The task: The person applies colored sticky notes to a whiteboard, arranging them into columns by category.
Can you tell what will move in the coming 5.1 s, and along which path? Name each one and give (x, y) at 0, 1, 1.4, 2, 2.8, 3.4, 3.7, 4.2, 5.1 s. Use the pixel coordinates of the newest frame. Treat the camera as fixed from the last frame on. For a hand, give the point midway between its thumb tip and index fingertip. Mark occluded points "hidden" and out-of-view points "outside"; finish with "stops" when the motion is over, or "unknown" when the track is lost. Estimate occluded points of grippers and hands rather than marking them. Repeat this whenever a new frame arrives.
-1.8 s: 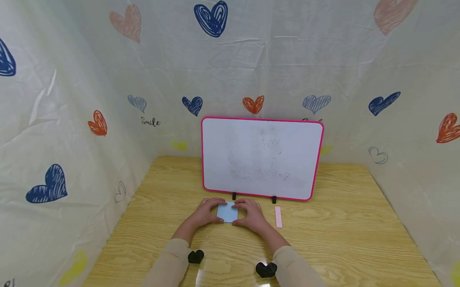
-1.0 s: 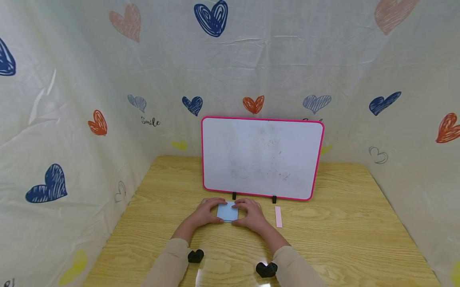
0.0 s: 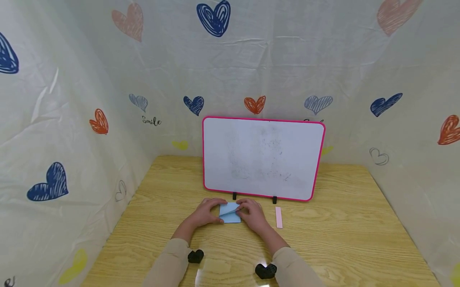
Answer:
blue sticky note: (229, 208) (231, 206) (233, 205) (234, 202) (236, 201) (238, 199) (238, 198) (241, 196) (242, 197)
right hand: (234, 214) (237, 211) (237, 208) (240, 207) (241, 207) (243, 206) (243, 205) (246, 204) (246, 203)

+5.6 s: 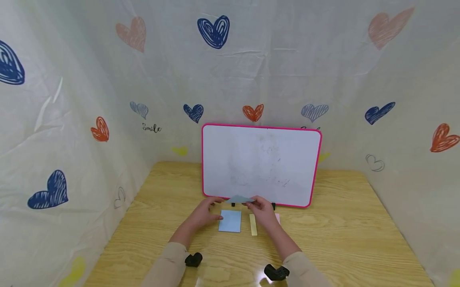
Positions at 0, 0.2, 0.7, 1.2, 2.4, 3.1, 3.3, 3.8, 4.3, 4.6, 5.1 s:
blue sticky note: (239, 199) (237, 196) (231, 187) (230, 177) (223, 156) (218, 147) (216, 144) stops
left hand: (221, 211) (222, 202) (222, 192) (219, 180) (214, 163) (209, 154) (208, 152) stops
right hand: (245, 206) (243, 201) (240, 192) (236, 182) (226, 163) (221, 157) (219, 154) stops

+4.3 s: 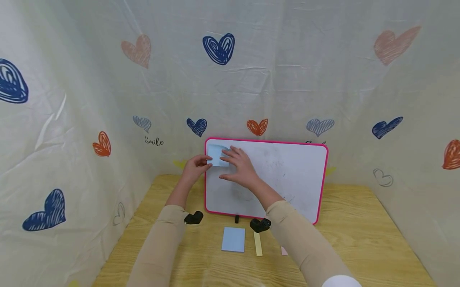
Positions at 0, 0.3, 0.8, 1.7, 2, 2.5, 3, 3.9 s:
left hand: (209, 162) (209, 162) (209, 163) (209, 153) (211, 153) (211, 155) (212, 157) (210, 168)
right hand: (217, 168) (218, 167) (220, 168) (220, 169) (220, 170) (217, 168) (221, 167) (227, 178)

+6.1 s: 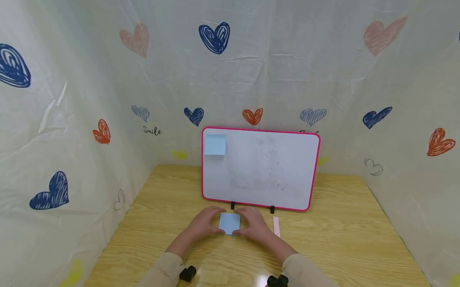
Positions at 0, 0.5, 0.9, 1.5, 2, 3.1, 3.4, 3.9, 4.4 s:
blue sticky note: (229, 223) (229, 223) (229, 223) (229, 224) (229, 223) (230, 219) (230, 217) (231, 216) (232, 214)
right hand: (231, 224) (229, 229) (229, 230) (229, 230) (230, 230) (234, 227) (235, 225) (236, 222) (237, 218)

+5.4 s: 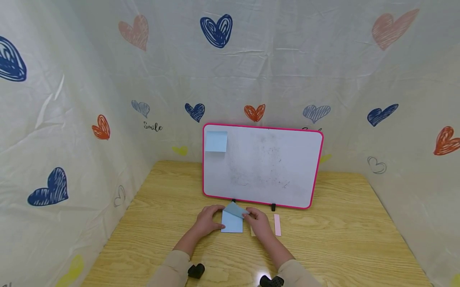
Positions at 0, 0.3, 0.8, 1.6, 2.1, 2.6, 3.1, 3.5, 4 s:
blue sticky note: (235, 210) (237, 209) (240, 207) (242, 207) (244, 207) (246, 206) (244, 206) (242, 203) (236, 197)
left hand: (222, 219) (222, 219) (223, 220) (223, 220) (223, 221) (223, 221) (223, 219) (224, 211) (222, 200)
right hand: (241, 215) (242, 215) (244, 215) (247, 216) (250, 216) (252, 215) (250, 215) (248, 212) (243, 206)

